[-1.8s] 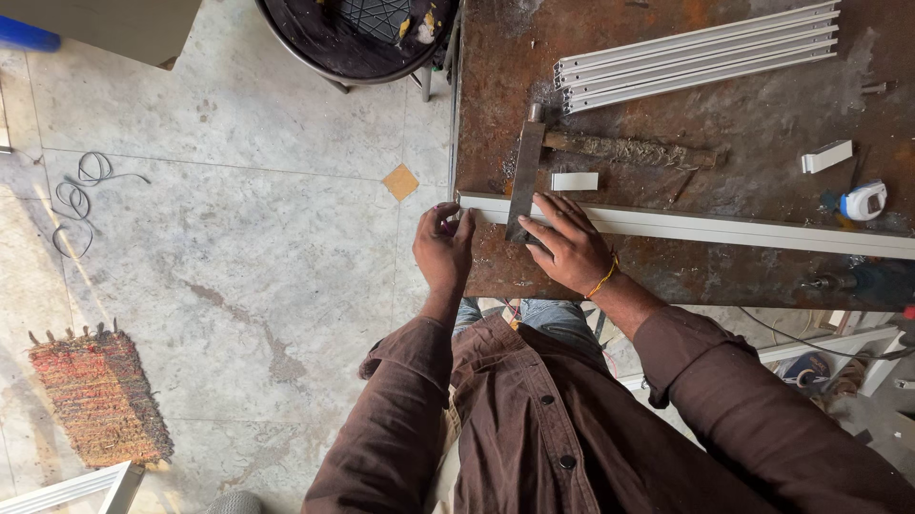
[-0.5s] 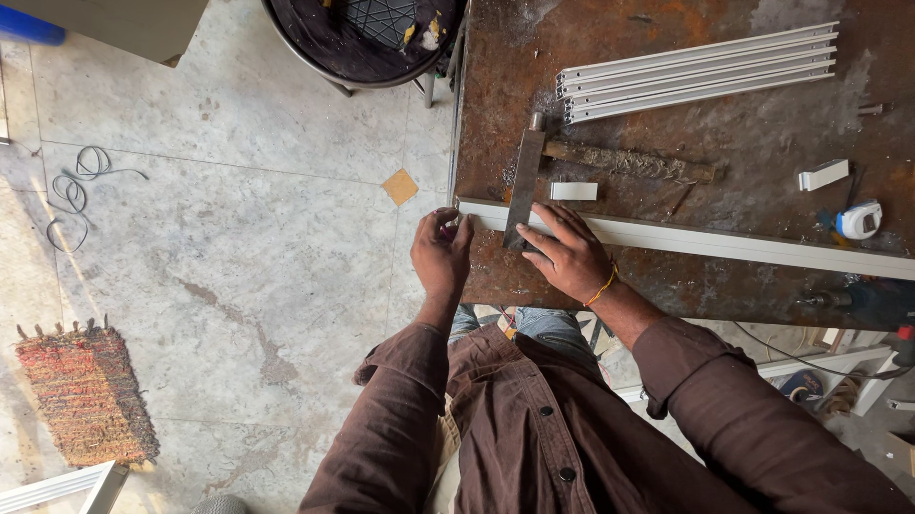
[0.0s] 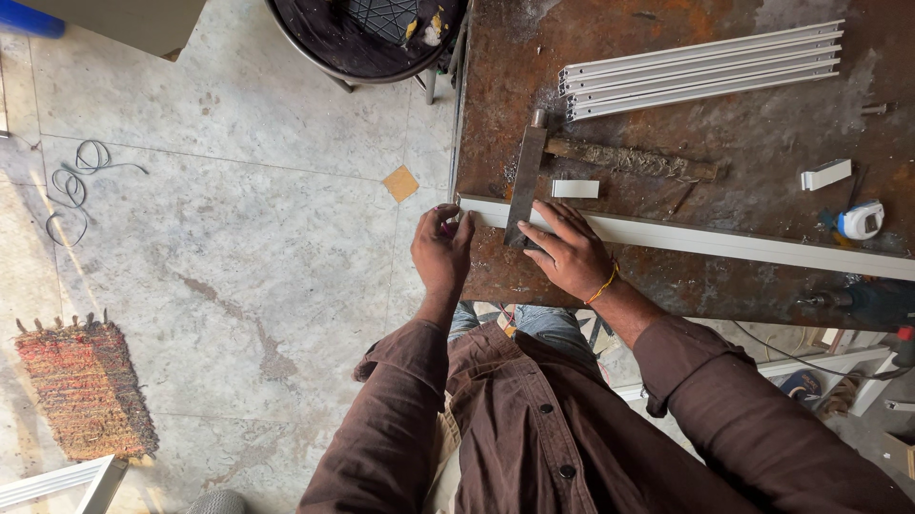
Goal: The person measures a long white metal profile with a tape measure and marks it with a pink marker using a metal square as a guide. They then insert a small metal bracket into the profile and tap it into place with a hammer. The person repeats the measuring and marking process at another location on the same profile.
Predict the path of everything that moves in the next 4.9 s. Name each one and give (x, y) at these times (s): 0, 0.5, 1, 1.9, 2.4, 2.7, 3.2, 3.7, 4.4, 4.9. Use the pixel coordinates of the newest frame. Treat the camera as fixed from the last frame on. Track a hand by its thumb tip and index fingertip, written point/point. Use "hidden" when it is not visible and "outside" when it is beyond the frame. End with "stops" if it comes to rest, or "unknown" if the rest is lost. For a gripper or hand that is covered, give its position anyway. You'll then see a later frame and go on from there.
metal try square: (523, 197) (522, 198) (520, 197) (519, 195) (519, 195) (519, 196) (514, 198) (514, 196) (519, 289) (546, 260)
pink marker: (450, 223) (449, 224) (449, 222) (501, 216) (503, 256) (506, 219) (499, 242) (497, 283) (445, 289) (466, 296)
left hand: (467, 214)/(456, 210) (467, 215)/(455, 211) (463, 216)/(453, 212) (497, 231)/(497, 222) (499, 274)/(496, 265) (502, 239)/(503, 226) (502, 256)/(500, 246) (496, 297)/(495, 286) (443, 295)/(437, 289) (450, 296)/(459, 289)
right hand: (527, 255)/(522, 224) (527, 256)/(522, 225) (527, 256)/(522, 224) (527, 255)/(520, 223) (527, 253)/(521, 223) (525, 256)/(520, 223) (522, 257)/(517, 225) (523, 254)/(520, 224) (560, 310)/(550, 303) (632, 287)/(635, 275)

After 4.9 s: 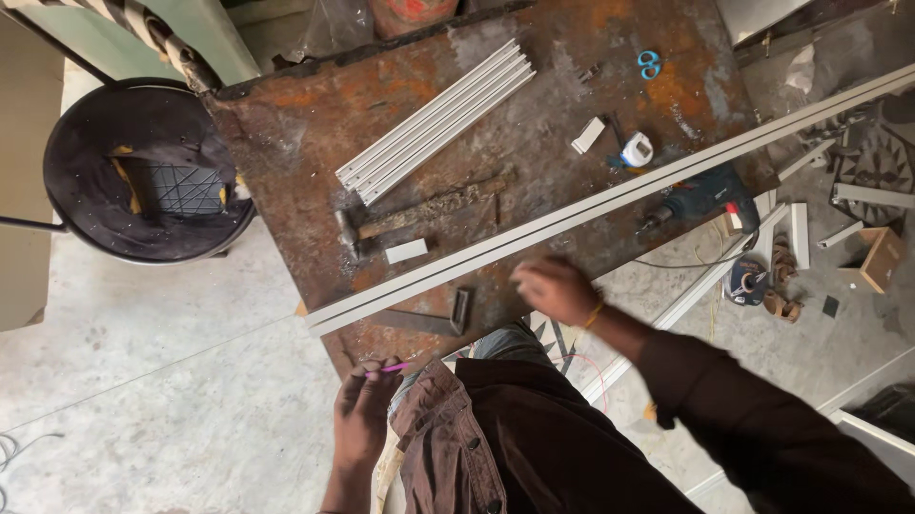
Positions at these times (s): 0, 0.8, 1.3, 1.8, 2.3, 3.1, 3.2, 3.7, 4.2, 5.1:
blue and white tape measure: (636, 150) (683, 119) (570, 245) (555, 209) (563, 186) (565, 189) (565, 189) (561, 201) (543, 205) (546, 222)
left hand: (372, 376)/(379, 366) (554, 305)/(551, 300) (538, 271)/(525, 264) (460, 295)/(447, 287) (386, 284)/(372, 277) (384, 279)/(375, 271) stops
right hand: (524, 289)/(520, 278) (671, 106)/(650, 120) (553, 234)/(521, 225) (549, 236)/(536, 216) (549, 204)/(546, 198) (550, 214)/(550, 205) (547, 215)/(551, 206) (539, 219)/(549, 216) (516, 227)/(536, 221) (512, 231)/(530, 225)

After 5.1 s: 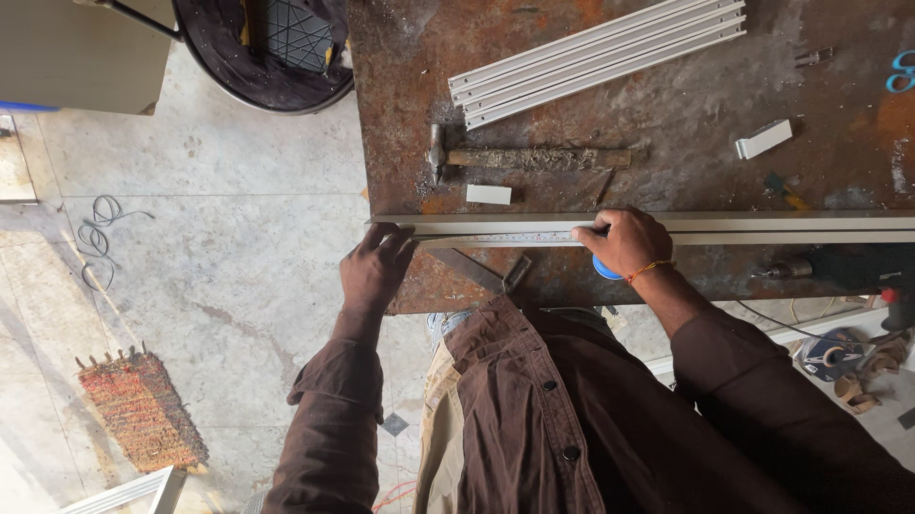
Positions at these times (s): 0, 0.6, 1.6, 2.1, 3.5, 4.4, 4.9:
pink marker: hidden hidden hidden (482, 244) (488, 243) (490, 242) (441, 255)
blue and white tape measure: (608, 263) (608, 265) (610, 265) (606, 266) (604, 267) (607, 267) (641, 278)
left hand: (416, 244)/(411, 232) (414, 254)/(399, 226) (475, 281)/(479, 267) (503, 241)/(505, 229) (500, 239)/(502, 231) (503, 238)/(504, 231) (455, 254)/(464, 238)
right hand: (574, 237)/(599, 235) (574, 239)/(599, 235) (576, 237)/(600, 236) (574, 237)/(598, 236) (572, 238)/(598, 239) (575, 238)/(599, 238) (603, 259)/(612, 257)

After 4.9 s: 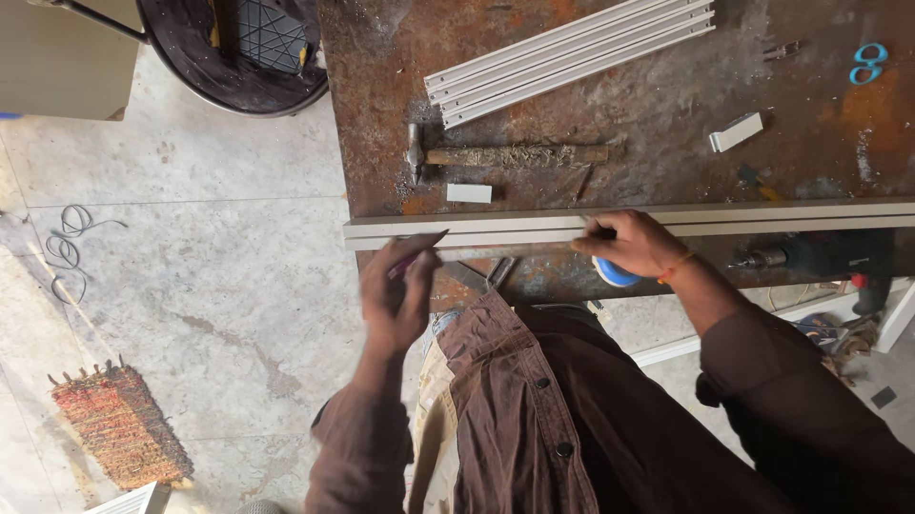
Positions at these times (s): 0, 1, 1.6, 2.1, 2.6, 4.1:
metal try square: (475, 278) (475, 278) (473, 289) (459, 335) (451, 321) (534, 199)
pink marker: (412, 257) (510, 329) (604, 309) (597, 330) (551, 365) (572, 258)
blue and white tape measure: (615, 270) (661, 281) stops
left hand: (426, 255)/(434, 238) (540, 324)/(533, 317) (517, 319)/(502, 295) (522, 365)/(493, 343) (515, 389)/(497, 364) (382, 245)/(375, 206)
right hand: (577, 252)/(586, 250) (647, 296)/(652, 283) (594, 314)/(590, 300) (572, 331)/(560, 320) (530, 387)/(517, 349) (544, 259)/(550, 232)

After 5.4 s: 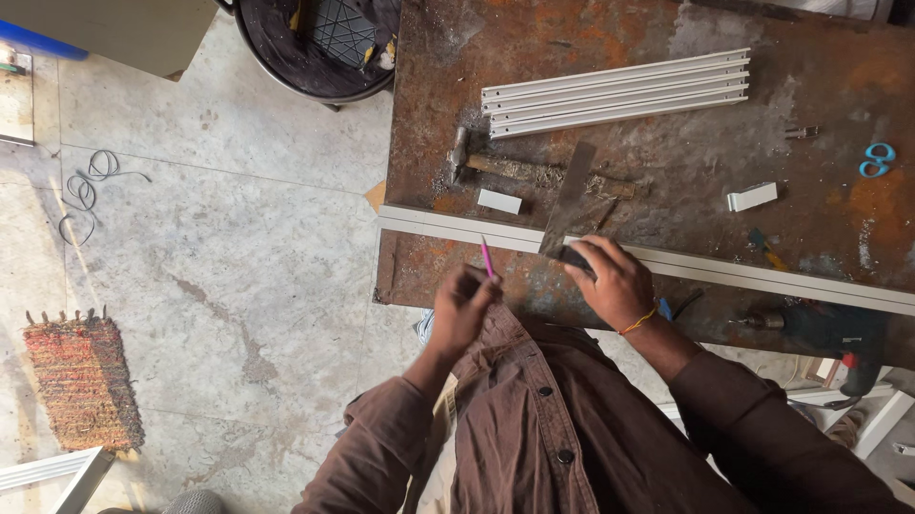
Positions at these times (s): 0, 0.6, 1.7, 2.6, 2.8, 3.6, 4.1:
metal try square: (565, 211) (532, 226) (532, 219) stops
pink marker: (488, 260) (509, 198) (511, 203) (460, 291) (457, 297) (464, 286) (479, 266)
left hand: (497, 281)/(492, 286) (518, 232)/(512, 214) (516, 233)/(508, 223) (464, 312)/(470, 300) (462, 318)/(466, 306) (469, 307)/(472, 297) (482, 289)/(487, 278)
right hand: (566, 270)/(574, 243) (546, 282)/(543, 258) (539, 275)/(531, 249) stops

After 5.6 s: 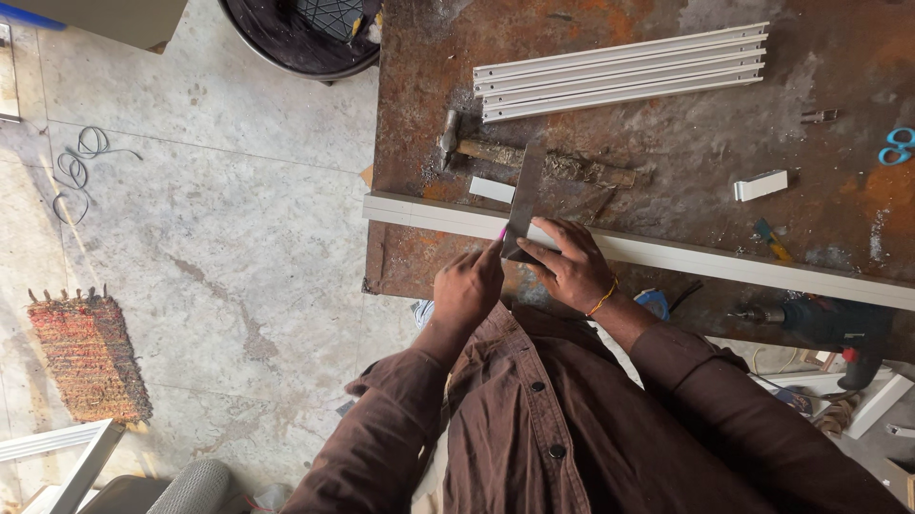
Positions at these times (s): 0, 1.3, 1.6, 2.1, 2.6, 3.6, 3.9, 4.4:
metal try square: (522, 210) (523, 208) (521, 208) (518, 219) (477, 276) (499, 262) stops
pink marker: (502, 236) (500, 233) (500, 241) (453, 309) (535, 250) (671, 153) (670, 142) (659, 154)
small white metal bracket: (492, 190) (492, 190) (492, 190) (492, 190) (492, 190) (511, 171) (508, 172) (520, 156)
left hand: (496, 259)/(500, 238) (495, 256)/(497, 230) (493, 268)/(499, 243) (453, 323)/(456, 299) (442, 336)/(444, 324) (484, 177)/(491, 162) (486, 174)/(488, 161) (502, 181)/(490, 169)
right hand: (530, 267)/(520, 241) (528, 268)/(519, 241) (528, 268)/(519, 242) (530, 275)/(531, 253) (511, 297)/(501, 289) (670, 168)/(676, 163) (667, 161)/(682, 138) (538, 188)/(535, 143)

